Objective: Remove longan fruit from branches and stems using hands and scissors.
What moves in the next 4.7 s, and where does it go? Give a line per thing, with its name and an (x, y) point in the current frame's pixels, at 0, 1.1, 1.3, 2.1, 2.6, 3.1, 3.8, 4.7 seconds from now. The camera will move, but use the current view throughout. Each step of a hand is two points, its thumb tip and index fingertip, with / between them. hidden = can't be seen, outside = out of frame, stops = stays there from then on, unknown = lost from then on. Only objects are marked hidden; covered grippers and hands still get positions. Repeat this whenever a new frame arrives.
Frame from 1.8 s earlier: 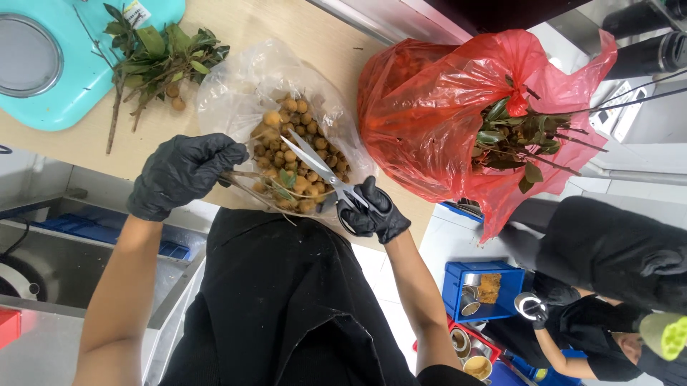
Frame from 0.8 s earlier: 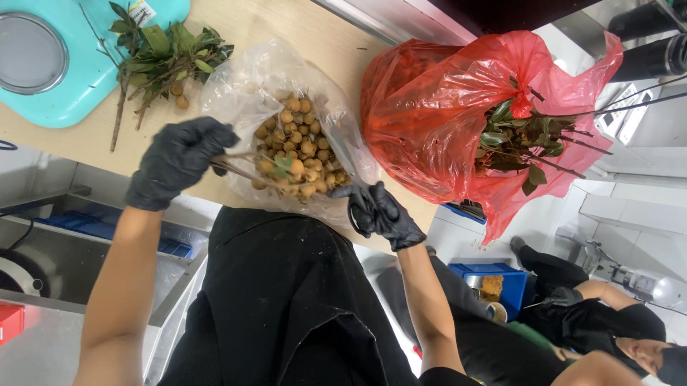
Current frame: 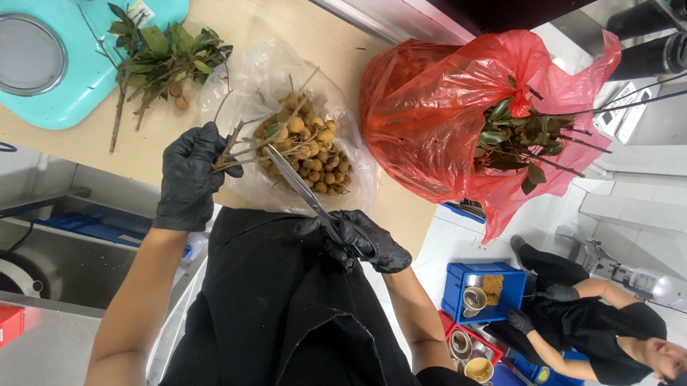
metal scissors with dark handles: (317, 208) (325, 200) (336, 212) (344, 199) (320, 183) (314, 189) (311, 186) (328, 187)
forked longan branch: (261, 142) (249, 137) (253, 147) (260, 159) (269, 171) (256, 165) (259, 163) (251, 159)
left hand: (210, 126)/(224, 147) (196, 134)/(215, 152) (198, 137)/(216, 154) (207, 139)/(224, 159) (234, 164)/(240, 181) (216, 156)/(226, 169) (225, 146)/(229, 162) (217, 141)/(220, 156)
right hand: (347, 226)/(307, 231) (341, 228)/(322, 225) (359, 226)/(329, 233) (368, 221)/(335, 223) (330, 186)/(310, 195) (309, 199)/(313, 208) (310, 198)/(300, 200) (344, 195)/(312, 199)

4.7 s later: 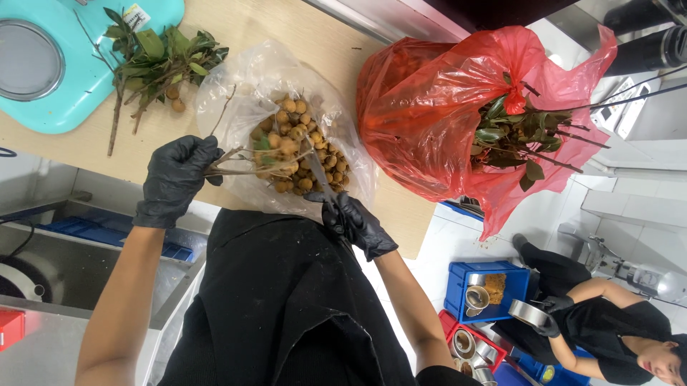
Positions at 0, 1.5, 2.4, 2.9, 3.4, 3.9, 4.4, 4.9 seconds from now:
metal scissors with dark handles: (326, 188) (346, 197) (332, 208) (332, 207) (331, 224) (332, 198) (326, 208) (321, 209)
forked longan branch: (249, 160) (249, 139) (255, 142) (256, 143) (249, 146) (255, 157) (248, 144) (257, 144)
left hand: (215, 143)/(218, 158) (212, 144)/(226, 160) (219, 147)/(235, 163) (222, 146)/(237, 161) (211, 146)/(222, 160) (222, 154)/(233, 163) (218, 148)/(230, 158) (227, 152)/(239, 157)
right hand: (342, 195)/(311, 199) (380, 216)/(329, 220) (336, 247)/(326, 217) (331, 246)/(325, 219) (331, 254)/(326, 235) (368, 223)/(317, 224) (360, 222)/(315, 236) (351, 209)/(301, 233)

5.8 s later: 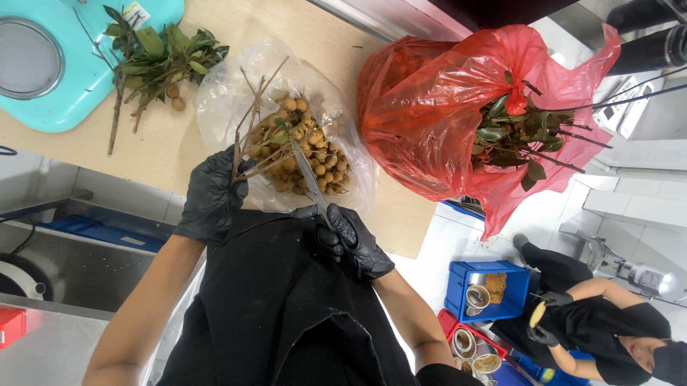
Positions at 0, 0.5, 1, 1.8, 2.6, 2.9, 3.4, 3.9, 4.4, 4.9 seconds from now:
metal scissors with dark handles: (319, 199) (320, 188) (311, 187) (332, 200) (355, 161) (361, 171) (345, 176) (350, 192) (327, 226) (329, 222)
forked longan branch: (258, 142) (277, 176) (249, 157) (164, 51) (163, 59) stops
clear plastic bag of longans: (288, 131) (288, 131) (288, 131) (288, 131) (286, 129) (287, 132) (291, 125) (304, 109) stops
red plastic bag of longan branches: (473, 118) (473, 118) (473, 118) (473, 118) (473, 118) (473, 118) (473, 118) (473, 118) (473, 118) (458, 119)
left hand: (232, 150)/(243, 157) (255, 166)/(267, 179) (227, 145)/(240, 164) (159, 86)/(156, 56) (240, 106)/(241, 58) (268, 92)/(234, 42) (287, 102)/(271, 59) (321, 134)/(331, 120) (475, 156)/(495, 144) (459, 82)/(453, 85)
right hand: (334, 202)/(298, 218) (338, 184)/(301, 208) (326, 184)/(288, 201) (327, 212)/(328, 216) (358, 155)/(347, 150) (370, 176)/(348, 164) (356, 184)/(340, 185) (354, 212)/(344, 205) (326, 236)/(317, 226) (331, 242)/(324, 230)

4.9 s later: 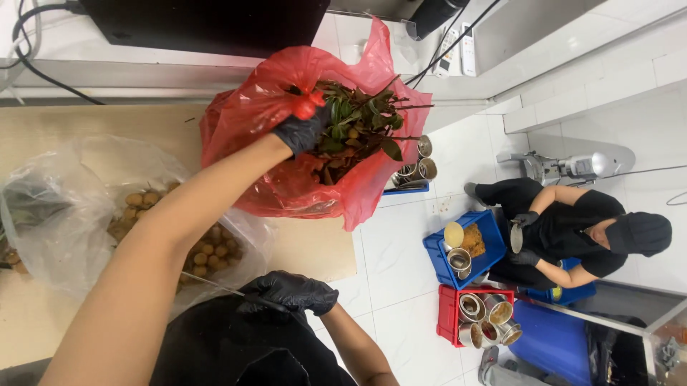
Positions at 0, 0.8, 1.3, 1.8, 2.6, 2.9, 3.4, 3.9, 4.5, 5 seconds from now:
metal scissors with dark handles: (238, 293) (233, 287) (235, 269) (268, 243) (217, 252) (226, 242) (224, 245) (220, 246) (220, 242) (245, 243)
leafy longan sprig: hidden (349, 111) (374, 107) (198, 149) (175, 213) (150, 216) (166, 214) (164, 213) (197, 224) (0, 200)
left hand: (312, 93)/(308, 99) (321, 115)/(328, 107) (323, 136)/(335, 146) (176, 221)/(188, 225) (170, 283)/(179, 274) (151, 271)/(162, 267) (167, 277)/(181, 267) (168, 275)/(180, 266) (186, 273)/(194, 270) (6, 272)/(22, 268)
right hand: (244, 312)/(242, 300) (234, 305)/(232, 300) (244, 288)/(236, 284) (275, 272)/(261, 270) (216, 261)/(209, 274) (232, 261)/(228, 261) (231, 273)/(224, 259) (227, 273)/(217, 263) (224, 253)/(220, 264) (243, 256)/(242, 256)

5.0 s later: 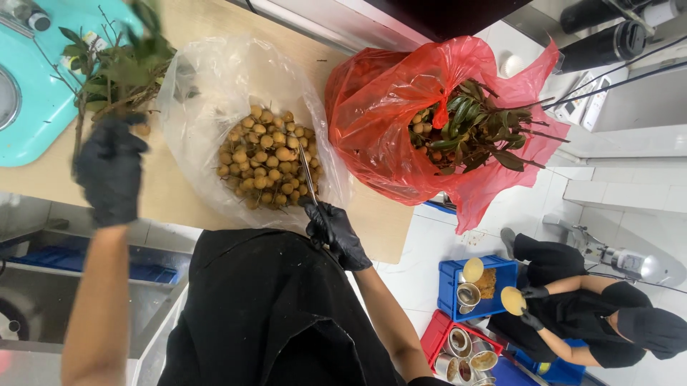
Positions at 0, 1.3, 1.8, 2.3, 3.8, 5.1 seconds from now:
metal scissors with dark handles: (312, 195) (325, 207) (310, 202) (315, 203) (317, 205) (315, 212)
leafy longan sprig: (142, 59) (128, 47) stops
red plastic bag of longan branches: (435, 122) (417, 121) (413, 118) (415, 113) (426, 122) (426, 122)
handful of loose longans: hidden hidden hidden hidden (418, 103) (462, 168)
left hand: (123, 125)/(135, 127) (373, 98)/(405, 69) (383, 110)/(374, 104) (417, 104)/(406, 108) (419, 123)/(409, 104) (470, 176)/(478, 180)
right hand: (308, 207)/(303, 205) (319, 217)/(309, 211) (306, 215)/(297, 209) (309, 213)/(299, 207) (315, 219)/(303, 213) (311, 223)/(302, 215)

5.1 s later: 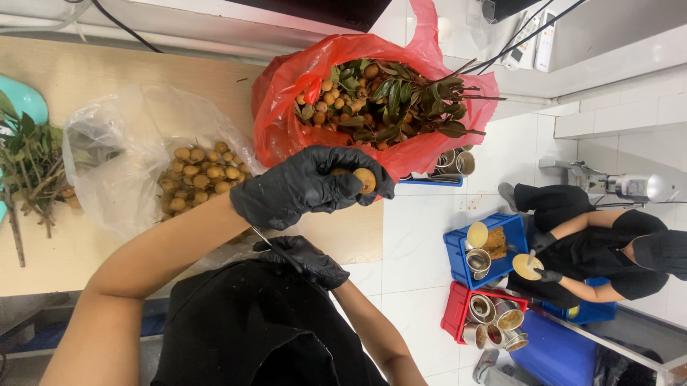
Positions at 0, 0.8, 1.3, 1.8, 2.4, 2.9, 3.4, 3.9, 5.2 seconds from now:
metal scissors with dark handles: (268, 243) (258, 244) (248, 244) (248, 245) (253, 246) (255, 247) (255, 246) (265, 242) (255, 239)
handful of loose longans: (357, 179) (8, 175) (80, 206) (37, 220) (124, 217) (196, 211) hidden hidden hidden
left hand: (363, 189)/(383, 185) (27, 170)/(5, 163) (96, 205)/(83, 202) (10, 217)/(26, 194) (101, 221)/(145, 198) (196, 212)/(214, 204) (334, 145)/(337, 137) (355, 99)/(360, 92) (343, 92)/(333, 77)
right hand: (264, 257)/(257, 250) (258, 261)/(254, 259) (249, 264)/(246, 261) (247, 263)/(245, 259) (249, 262)/(248, 259) (249, 262)/(246, 258) (258, 260)/(251, 253) (267, 255)/(257, 248) (256, 252)/(250, 248)

